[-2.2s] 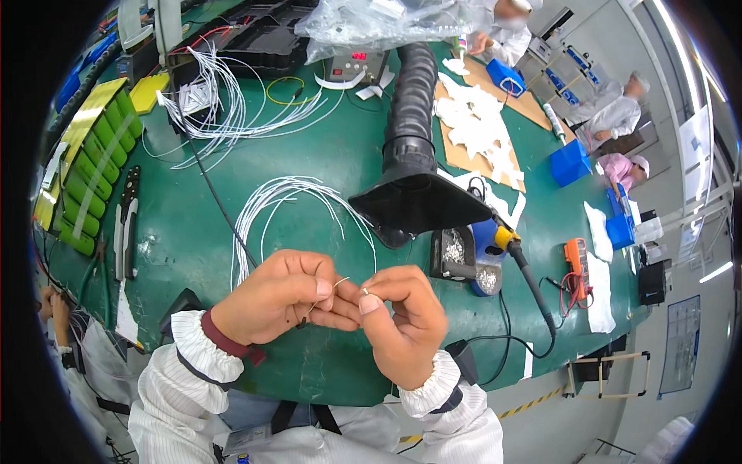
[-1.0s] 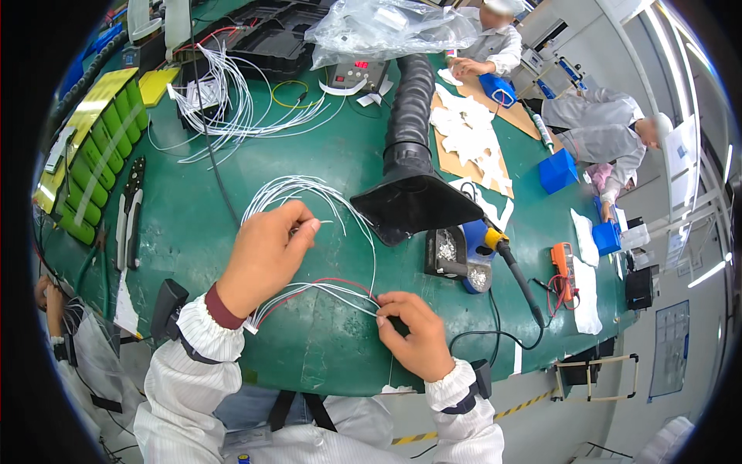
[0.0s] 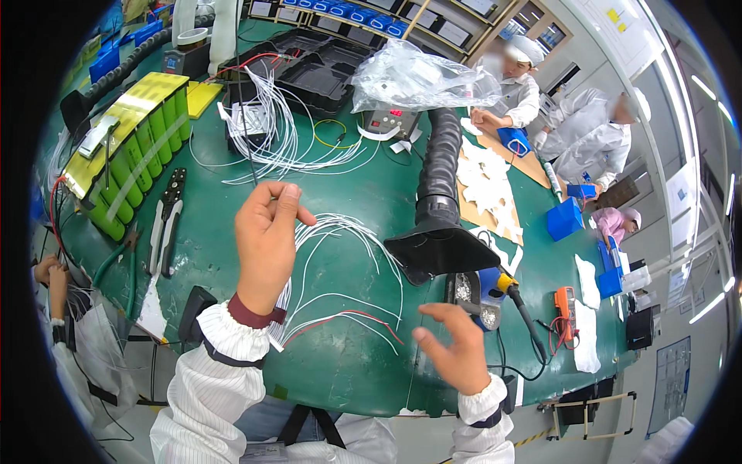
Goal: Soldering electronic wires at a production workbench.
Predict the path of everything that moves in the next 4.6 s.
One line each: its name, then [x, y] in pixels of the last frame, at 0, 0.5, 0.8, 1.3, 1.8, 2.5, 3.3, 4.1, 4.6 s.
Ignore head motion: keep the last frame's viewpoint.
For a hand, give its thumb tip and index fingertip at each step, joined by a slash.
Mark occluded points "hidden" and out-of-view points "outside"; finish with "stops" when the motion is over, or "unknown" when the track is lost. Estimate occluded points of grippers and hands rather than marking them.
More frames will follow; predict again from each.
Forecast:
white wire harness with one red wire: [319, 223] [321, 221] [343, 235] [335, 236] [325, 239] [340, 239] [327, 238] [330, 235] [345, 237]
solder wire with black feed tube: [290, 195] [312, 238] [334, 263] [344, 273] [357, 281] [339, 264] [348, 275] [342, 262] [352, 259]
left hand: [291, 187]/[298, 195] [309, 247]/[300, 247] [325, 265]/[316, 266] [339, 277]/[329, 278] [357, 302]/[350, 304] [341, 279]/[338, 283] [351, 289]/[346, 292] [341, 278]/[337, 284] [350, 263]/[354, 268]
right hand: [416, 334]/[425, 312] [404, 294]/[405, 290] [405, 295]/[405, 292] [382, 310]/[384, 302] [371, 346]/[376, 345] [438, 287]/[419, 291] [348, 366]/[347, 358] [411, 300]/[413, 296] [403, 296]/[405, 287]

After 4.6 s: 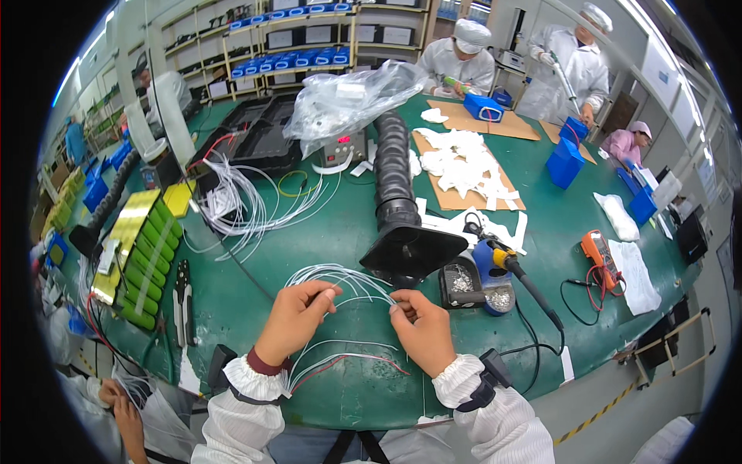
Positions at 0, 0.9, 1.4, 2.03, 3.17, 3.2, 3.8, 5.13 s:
white wire harness with one red wire: [319, 271] [315, 272] [309, 273] [303, 276] [303, 274] [302, 274] [303, 274] [294, 276]
solder wire with black feed tube: [332, 289] [363, 305] [368, 301] [372, 313] [376, 336] [377, 337] [379, 338] [364, 305]
soldering iron: [518, 273] [518, 273] [518, 273] [539, 284] [416, 311] [416, 315] [422, 313] [423, 344]
left hand: [329, 293]/[338, 296] [355, 310]/[366, 305] [358, 313]/[369, 306] [361, 322]/[369, 317] [362, 344]/[375, 339] [363, 344]/[375, 339] [372, 349]/[368, 349] [353, 317]/[355, 314]
right hand: [394, 308]/[394, 298] [375, 326]/[380, 313] [454, 311]/[453, 296] [543, 288]/[549, 287] [390, 331]/[407, 321] [391, 331]/[407, 322] [404, 327]/[419, 318] [448, 365]/[451, 337]

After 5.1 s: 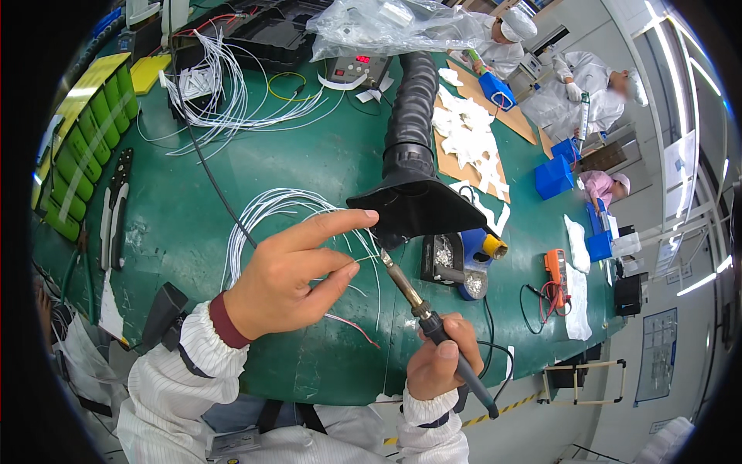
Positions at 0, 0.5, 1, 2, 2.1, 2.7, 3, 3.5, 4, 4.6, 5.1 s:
solder wire with black feed tube: [363, 260] [364, 260] [365, 261] [366, 262] [366, 263] [364, 263] [363, 263] [359, 264] [365, 269] [354, 342] [353, 325]
soldering iron: [434, 327] [433, 327] [433, 327] [433, 327] [433, 327] [433, 327] [439, 330] [496, 309] [508, 302] [510, 269] [510, 269]
right hand: [441, 350]/[447, 319] [445, 351]/[447, 319] [447, 351]/[449, 319] [447, 351]/[449, 319] [447, 351]/[449, 319] [448, 350]/[449, 318] [452, 351]/[452, 319] [507, 319]/[504, 309] [499, 301]/[501, 291] [444, 291]/[445, 276] [353, 297]/[350, 291]

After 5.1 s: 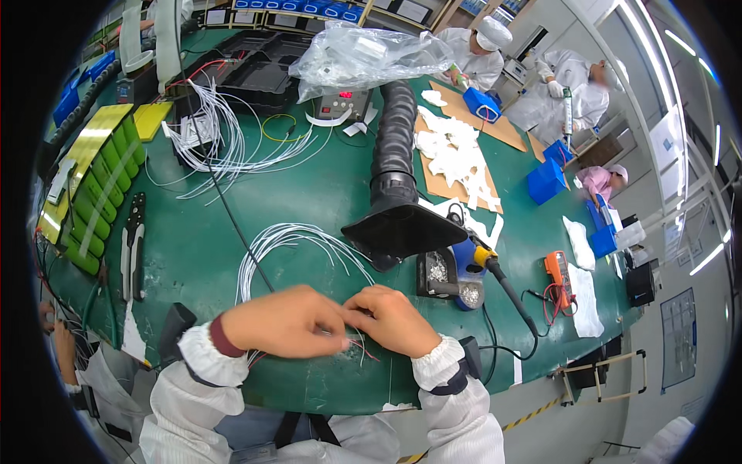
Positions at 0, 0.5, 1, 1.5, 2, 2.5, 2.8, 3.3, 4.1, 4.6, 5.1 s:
white wire harness with one red wire: [284, 233] [293, 231] [284, 230] [284, 233] [293, 238] [294, 229] [294, 233] [304, 232] [305, 232] [300, 230] [294, 230]
solder wire with black feed tube: [351, 339] [288, 225] [273, 245] [278, 248] [300, 288] [288, 253] [272, 221] [280, 227] [280, 225] [293, 239] [288, 238]
left hand: [342, 347]/[328, 346] [286, 230]/[281, 231] [265, 249]/[262, 246] [270, 252]/[265, 252] [288, 294]/[290, 294] [280, 261]/[280, 264] [270, 250]/[271, 254] [279, 235]/[269, 232] [279, 231]/[273, 229] [289, 252]/[282, 244] [284, 246]/[277, 240]
right hand: [352, 315]/[350, 311] [333, 326]/[336, 321] [338, 306]/[340, 300] [338, 303]/[340, 298] [350, 287]/[360, 271] [359, 288]/[365, 278] [393, 288]/[391, 291] [395, 286]/[396, 297] [405, 286]/[402, 296] [430, 359]/[439, 359] [353, 280]/[360, 280]

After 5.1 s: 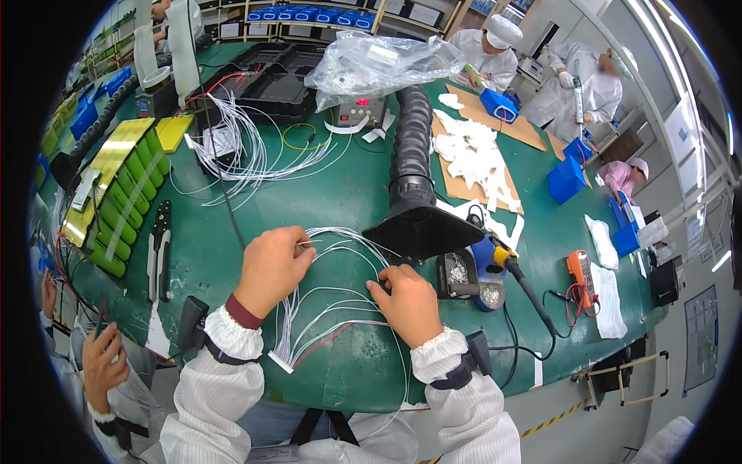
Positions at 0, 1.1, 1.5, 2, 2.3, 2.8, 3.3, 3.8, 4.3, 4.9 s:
white wire harness with one red wire: [319, 235] [325, 236] [329, 234] [308, 248] [297, 250] [309, 249] [323, 237] [315, 234] stops
solder wire with black feed tube: [313, 242] [372, 272] [376, 273] [384, 285] [379, 277] [385, 278] [371, 284] [363, 286] stops
soldering iron: [518, 276] [518, 276] [518, 276] [518, 276] [518, 276] [532, 284] [518, 328] [444, 331] [436, 332] [433, 335]
left hand: [309, 250]/[302, 245] [353, 284]/[366, 272] [356, 284]/[370, 270] [371, 291]/[378, 281] [368, 284]/[375, 279] [375, 285]/[380, 284] [357, 290]/[367, 289] [345, 292]/[352, 293] stops
right hand: [377, 283]/[383, 283] [377, 295]/[383, 290] [373, 297]/[381, 292] [393, 297]/[395, 290] [423, 287]/[425, 267] [519, 273]/[518, 263] [523, 332]/[524, 312] [467, 347]/[463, 324] [464, 352]/[458, 325] [466, 359]/[457, 330]

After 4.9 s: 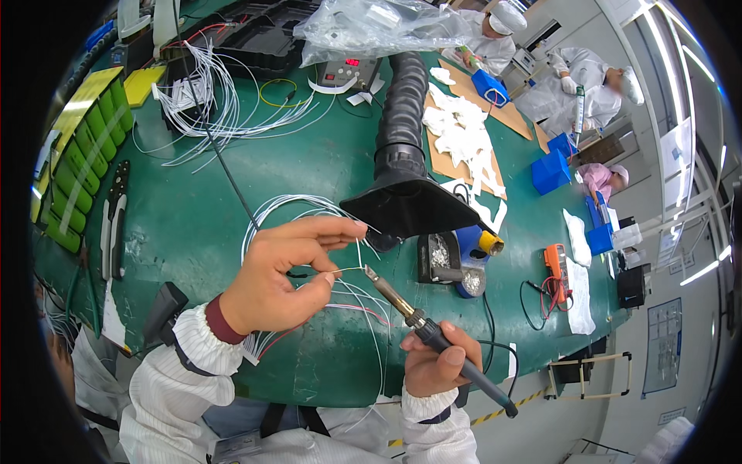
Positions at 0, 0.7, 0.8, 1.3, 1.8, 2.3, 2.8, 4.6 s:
right hand: [456, 356]/[444, 322] [466, 353]/[448, 320] [466, 352]/[447, 321] [465, 349]/[447, 321] [469, 347]/[446, 319] stops

